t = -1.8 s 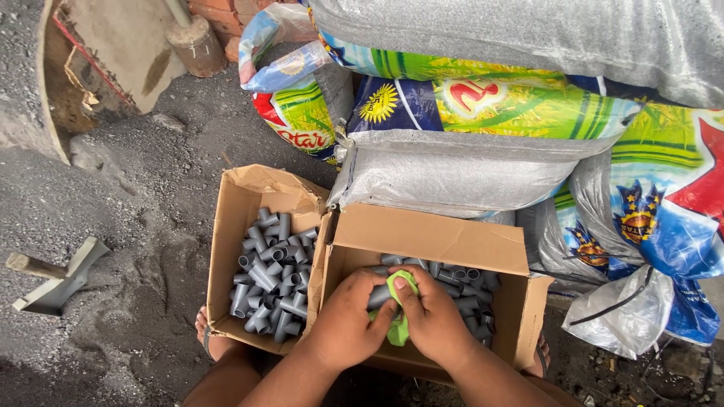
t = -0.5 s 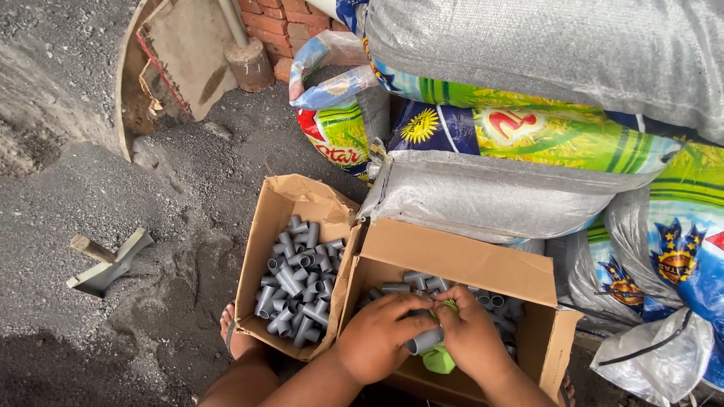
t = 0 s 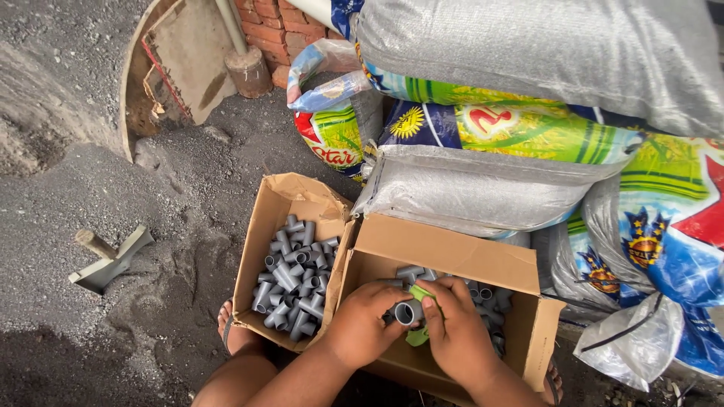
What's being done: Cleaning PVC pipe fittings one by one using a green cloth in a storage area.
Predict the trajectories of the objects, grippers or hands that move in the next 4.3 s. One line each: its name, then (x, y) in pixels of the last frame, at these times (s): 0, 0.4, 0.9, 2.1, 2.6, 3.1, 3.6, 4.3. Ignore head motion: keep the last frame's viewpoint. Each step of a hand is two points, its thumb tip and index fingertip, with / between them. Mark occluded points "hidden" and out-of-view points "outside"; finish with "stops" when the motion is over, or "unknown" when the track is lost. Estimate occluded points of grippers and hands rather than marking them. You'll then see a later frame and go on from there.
green cloth: (419, 317) (427, 346) (424, 377) (389, 310) (415, 279) (397, 292) (394, 293) (411, 287)
gray PVC tee fitting: (406, 313) (413, 323) (400, 348) (382, 287) (389, 275) (382, 281) (390, 266) (389, 278)
left hand: (409, 318)/(415, 297) (425, 338)/(421, 308) (405, 334)/(402, 335) (387, 259)/(375, 278) (392, 255)/(390, 262) (393, 262)/(386, 268) (378, 246)/(382, 262) (379, 248)/(396, 269)
right hand: (429, 302)/(419, 282) (442, 316)/(435, 292) (418, 381)/(418, 350) (397, 290)/(397, 274) (409, 266)/(412, 250) (395, 284)/(395, 268) (384, 294)/(381, 280) (409, 274)/(411, 262)

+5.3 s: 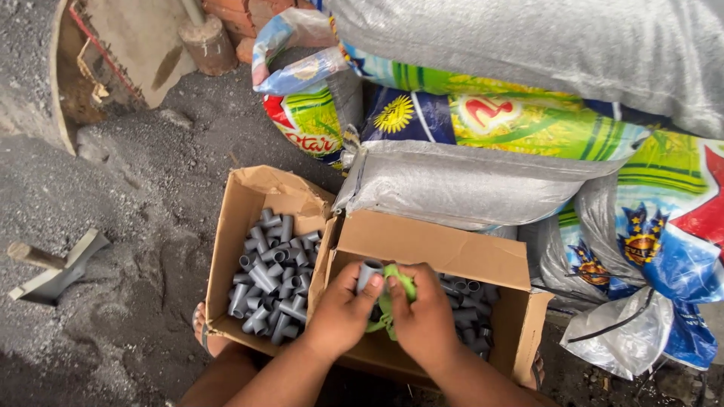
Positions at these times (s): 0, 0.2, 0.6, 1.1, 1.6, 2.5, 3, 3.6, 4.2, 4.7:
green cloth: (393, 297) (372, 312) (359, 330) (354, 339) (421, 340) (447, 311) (467, 313) (448, 311) (427, 366) outside
gray PVC tee fitting: (369, 279) (347, 279) (334, 299) (306, 309) (273, 298) hidden hidden hidden hidden hidden
gray PVC tee fitting: hidden hidden hidden hidden hidden hidden hidden (377, 298) (387, 375) (397, 396)
left hand: (379, 277)/(379, 281) (350, 274)/(359, 272) (344, 305)/(341, 283) (309, 298)/(308, 303) (278, 296)/(263, 294) (382, 316)/(376, 291) (369, 307)/(370, 276) (383, 304)/(374, 293) (393, 358)/(399, 359) (395, 391)/(408, 375)
right hand: (393, 282)/(396, 275) (362, 316)/(362, 302) (352, 322)/(357, 314) (361, 322)/(358, 309) (467, 293)/(475, 297) (449, 308)/(443, 305) (427, 324)/(422, 320) (436, 319)/(433, 308) (406, 376)/(403, 356) outside/(423, 385)

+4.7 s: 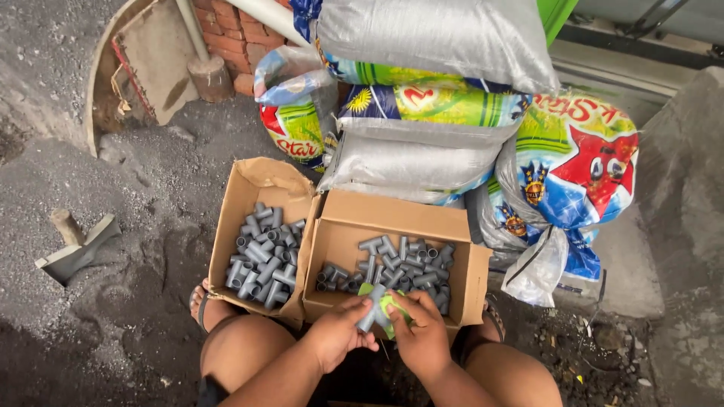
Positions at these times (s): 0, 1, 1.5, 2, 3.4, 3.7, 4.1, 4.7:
green cloth: (391, 310) (414, 303) (364, 299) (356, 294) (378, 289) (382, 314) (386, 299) (373, 287)
gray PVC tee fitting: (372, 309) (399, 291) (349, 293) (352, 284) (361, 301) (363, 307) (368, 287) (352, 283)
left hand: (370, 300)/(381, 297) (406, 290)/(412, 283) (366, 315)/(364, 283) (344, 299)/(353, 270) (344, 301)/(361, 278) (340, 305)/(366, 286) (351, 305)/(354, 263) (358, 297)/(360, 288)
right hand: (392, 310)/(391, 290) (418, 297)/(417, 275) (360, 302)/(355, 283) (357, 296)/(352, 279) (373, 282)/(370, 267) (374, 289)/(367, 293) (386, 273)/(381, 274) (368, 286)/(370, 282)

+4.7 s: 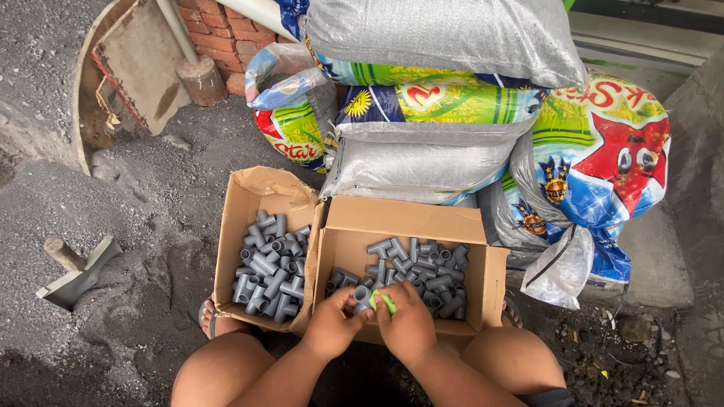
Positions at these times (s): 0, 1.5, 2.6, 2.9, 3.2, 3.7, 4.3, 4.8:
green cloth: (384, 302) (376, 318) (374, 319) (378, 319) (382, 315) (394, 316) (398, 309) (402, 320)
gray PVC tee fitting: (362, 300) (358, 303) (362, 298) (371, 294) (361, 302) (369, 306) (374, 308) (384, 300)
left hand: (369, 314)/(370, 304) (357, 293)/(358, 302) (360, 289)/(365, 282) (361, 290)/(367, 277) (359, 292)/(368, 280) (364, 294)/(374, 284) (370, 296)/(380, 287) (388, 314)/(375, 276)
right hand: (379, 302)/(381, 297) (371, 311)/(369, 294) (372, 313)/(367, 299) (366, 320)/(361, 307) (377, 307)/(373, 288) (380, 297)/(388, 274) (391, 291)/(404, 273) (400, 282)/(410, 281)

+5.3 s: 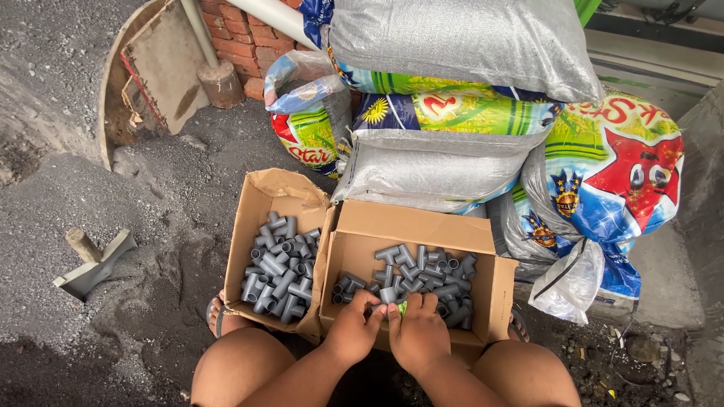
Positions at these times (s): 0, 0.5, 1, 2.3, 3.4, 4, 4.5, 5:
green cloth: (402, 308) (395, 312) (392, 308) (389, 312) (386, 307) (393, 310) (388, 314) (385, 320)
gray PVC tee fitting: (385, 301) (375, 311) (376, 302) (377, 313) (375, 304) (372, 297) stops
left hand: (384, 308)/(379, 306) (380, 300)/(375, 309) (374, 298)/(373, 307) (380, 303)/(385, 302) (376, 294)/(383, 308) (369, 299)/(371, 292) (365, 293)/(369, 286) (364, 294)/(368, 282)
right hand: (391, 308)/(410, 299) (386, 310)/(389, 297) (392, 311)/(392, 288) (387, 312)/(386, 290) (386, 309)/(387, 286) (392, 298)/(395, 287) (387, 304)/(396, 292) (387, 309)/(389, 304)

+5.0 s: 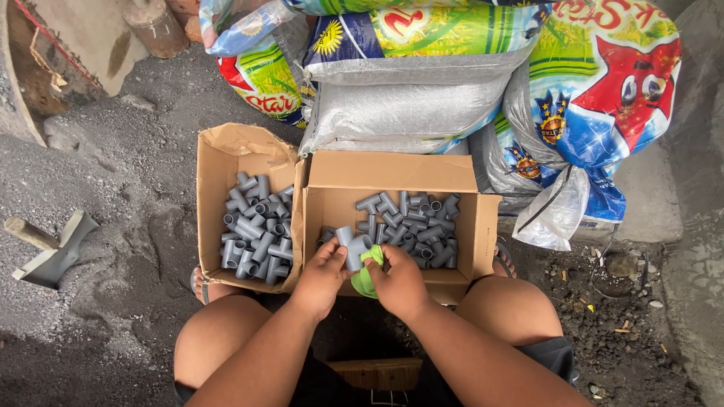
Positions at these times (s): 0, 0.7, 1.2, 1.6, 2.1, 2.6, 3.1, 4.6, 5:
gray PVC tee fitting: (352, 246) (343, 257) (349, 262) (342, 267) (350, 271) (351, 270) (350, 273) (348, 272) (353, 260)
left hand: (343, 248)/(347, 235) (324, 239)/(345, 265) (336, 239)/(354, 270) (328, 241)/(345, 274) (340, 243)/(351, 259) (349, 250)/(354, 264) (349, 249)/(344, 260) (339, 245)/(344, 265) (338, 245)/(347, 261)
right hand: (368, 260)/(370, 255) (356, 275)/(357, 264) (358, 268)/(358, 253) (354, 272)/(353, 258) (368, 254)/(373, 252) (363, 264)/(367, 261) (360, 269)/(364, 264) (361, 267)/(365, 264) (349, 283)/(350, 278)

